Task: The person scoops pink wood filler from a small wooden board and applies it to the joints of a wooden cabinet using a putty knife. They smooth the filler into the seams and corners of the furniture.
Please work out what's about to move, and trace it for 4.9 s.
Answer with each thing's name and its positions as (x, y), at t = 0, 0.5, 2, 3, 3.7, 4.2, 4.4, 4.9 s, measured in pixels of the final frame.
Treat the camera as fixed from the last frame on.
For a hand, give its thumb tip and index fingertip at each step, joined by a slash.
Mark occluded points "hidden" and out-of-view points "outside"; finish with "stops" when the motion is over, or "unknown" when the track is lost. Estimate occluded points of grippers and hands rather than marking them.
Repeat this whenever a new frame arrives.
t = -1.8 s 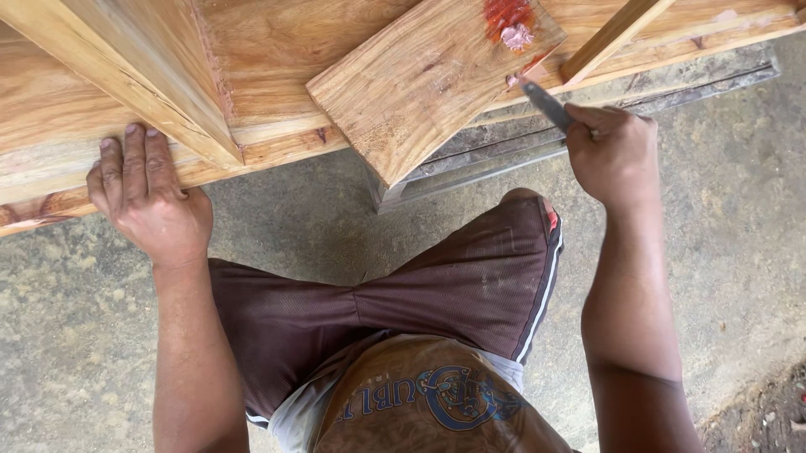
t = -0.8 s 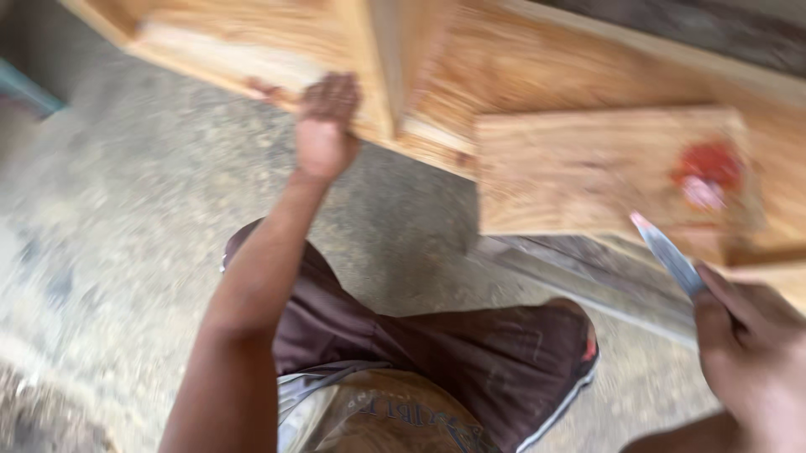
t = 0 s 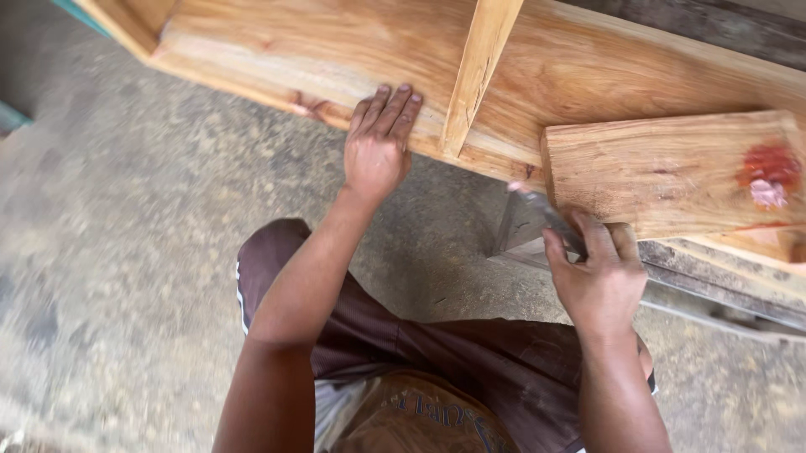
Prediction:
metal putty knife: (554, 223) (634, 175) (542, 120) (550, 117) (523, 141) (526, 114) (516, 136) (531, 132)
left hand: (394, 133)/(413, 97) (408, 141)/(420, 113) stops
right hand: (552, 233)/(578, 214) (639, 205)/(636, 197) (556, 149)/(556, 125) (566, 137)/(566, 109) (541, 159)/(537, 134) (556, 143)/(548, 127) (542, 156)/(532, 142) (558, 139)/(549, 130)

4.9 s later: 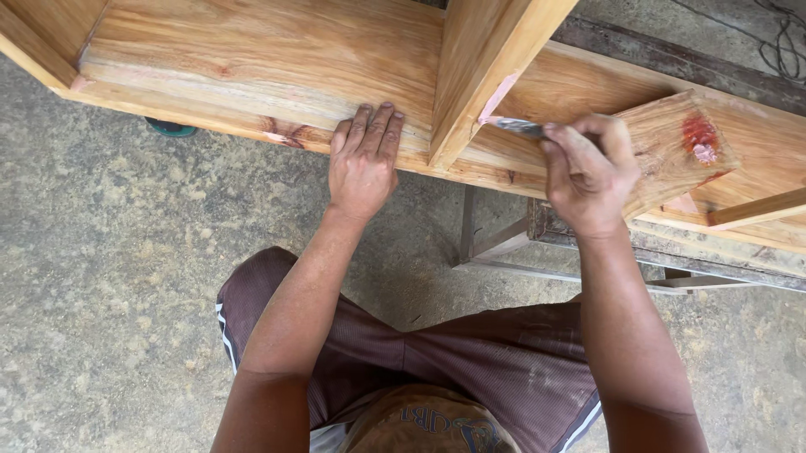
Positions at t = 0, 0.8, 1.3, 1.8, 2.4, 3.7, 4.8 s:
metal putty knife: (526, 128) (514, 135) (557, 108) (520, 147) (577, 100) (553, 108) (557, 105)
right hand: (547, 134)/(548, 125) (532, 146)/(534, 133) (585, 140)/(581, 121) (566, 175)/(545, 153) (609, 129)/(602, 114) (570, 135)/(572, 112) (599, 133)/(585, 119)

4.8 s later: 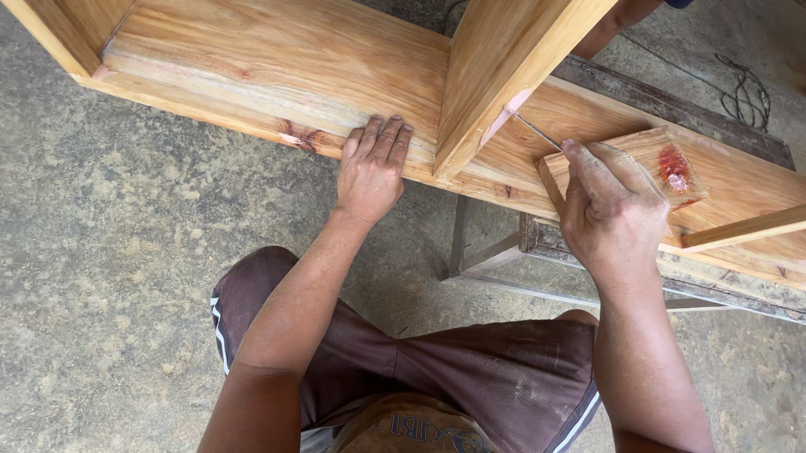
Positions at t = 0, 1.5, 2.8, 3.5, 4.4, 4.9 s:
metal putty knife: (544, 137) (554, 136) (555, 143) (560, 128) (529, 147) (505, 174)
right hand: (578, 162)/(567, 149) (583, 168)/(574, 148) (573, 168)/(569, 146) (585, 148)/(578, 137) (561, 171)/(551, 150) (528, 193)/(519, 174)

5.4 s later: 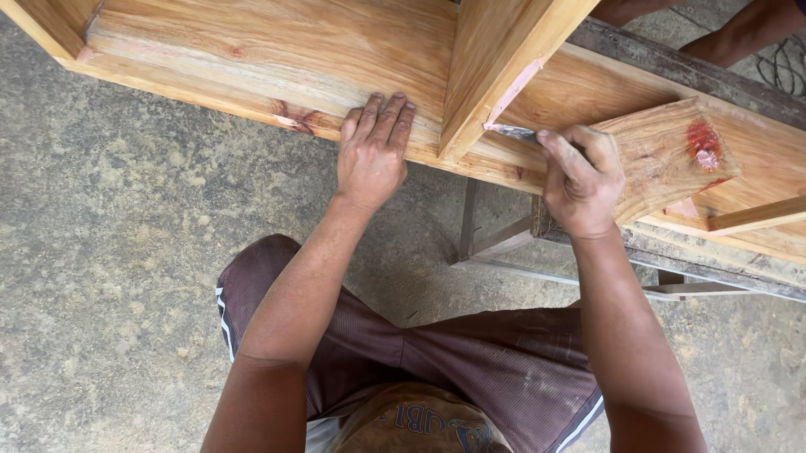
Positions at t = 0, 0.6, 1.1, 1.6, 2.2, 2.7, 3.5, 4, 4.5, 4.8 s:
metal putty knife: (524, 135) (534, 137) (532, 139) (522, 152) (530, 145) (523, 155) (520, 156) (527, 141) (531, 134) (524, 142)
right hand: (552, 146)/(542, 138) (549, 138)/(547, 124) (573, 173)/(556, 147) (558, 177)/(544, 152) (546, 165)/(545, 148) (549, 175)/(537, 158) (545, 169)/(535, 155) (542, 162)/(543, 146) (559, 157)/(552, 143) (549, 163)/(539, 148)

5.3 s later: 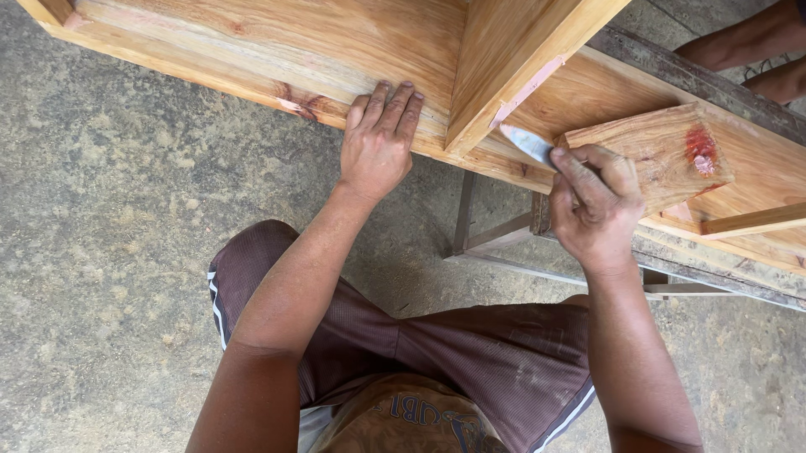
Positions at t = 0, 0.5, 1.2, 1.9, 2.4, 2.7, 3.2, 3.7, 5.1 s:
metal putty knife: (538, 150) (546, 122) (533, 147) (544, 137) (518, 154) (524, 147) (518, 166) (508, 181) (470, 269)
right hand: (564, 166)/(554, 151) (558, 132)/(565, 122) (562, 161)/(552, 148) (571, 168)/(562, 157) (541, 175)/(533, 164) (544, 166)/(541, 156) (541, 182)/(534, 169) (531, 201)/(524, 183) (482, 279)/(480, 263)

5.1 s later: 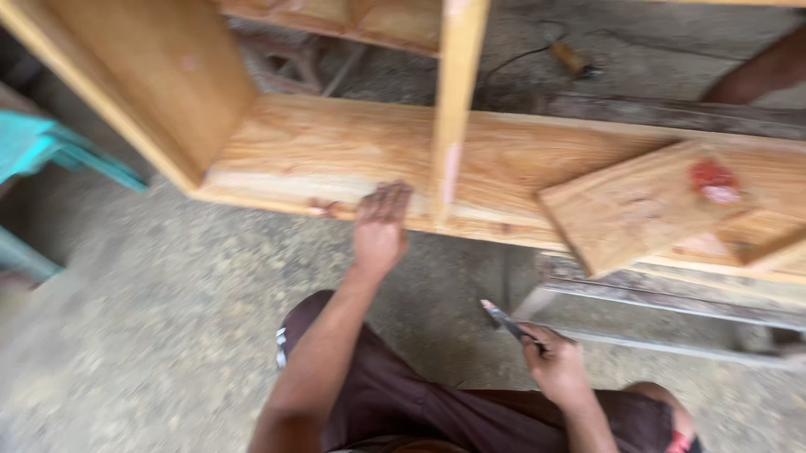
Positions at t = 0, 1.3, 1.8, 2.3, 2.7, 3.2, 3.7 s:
metal putty knife: (510, 325) (486, 356) (481, 360) (455, 363) (456, 360) stops
small wooden board with pink filler: (645, 205) (646, 221) (648, 225) (600, 231) (486, 304) (327, 356) (315, 308)
left hand: (395, 219)/(403, 186) (537, 263)/(540, 265) (546, 261)/(555, 270) (506, 307)/(512, 275) (400, 404)/(405, 359) (248, 451)/(262, 414) (324, 348)/(325, 340)
right hand: (525, 334)/(519, 318) (502, 376)/(492, 370) (500, 380)/(484, 373) (473, 381)/(459, 370) (451, 349)/(443, 328) (461, 369)/(459, 359) (472, 365)/(466, 354)

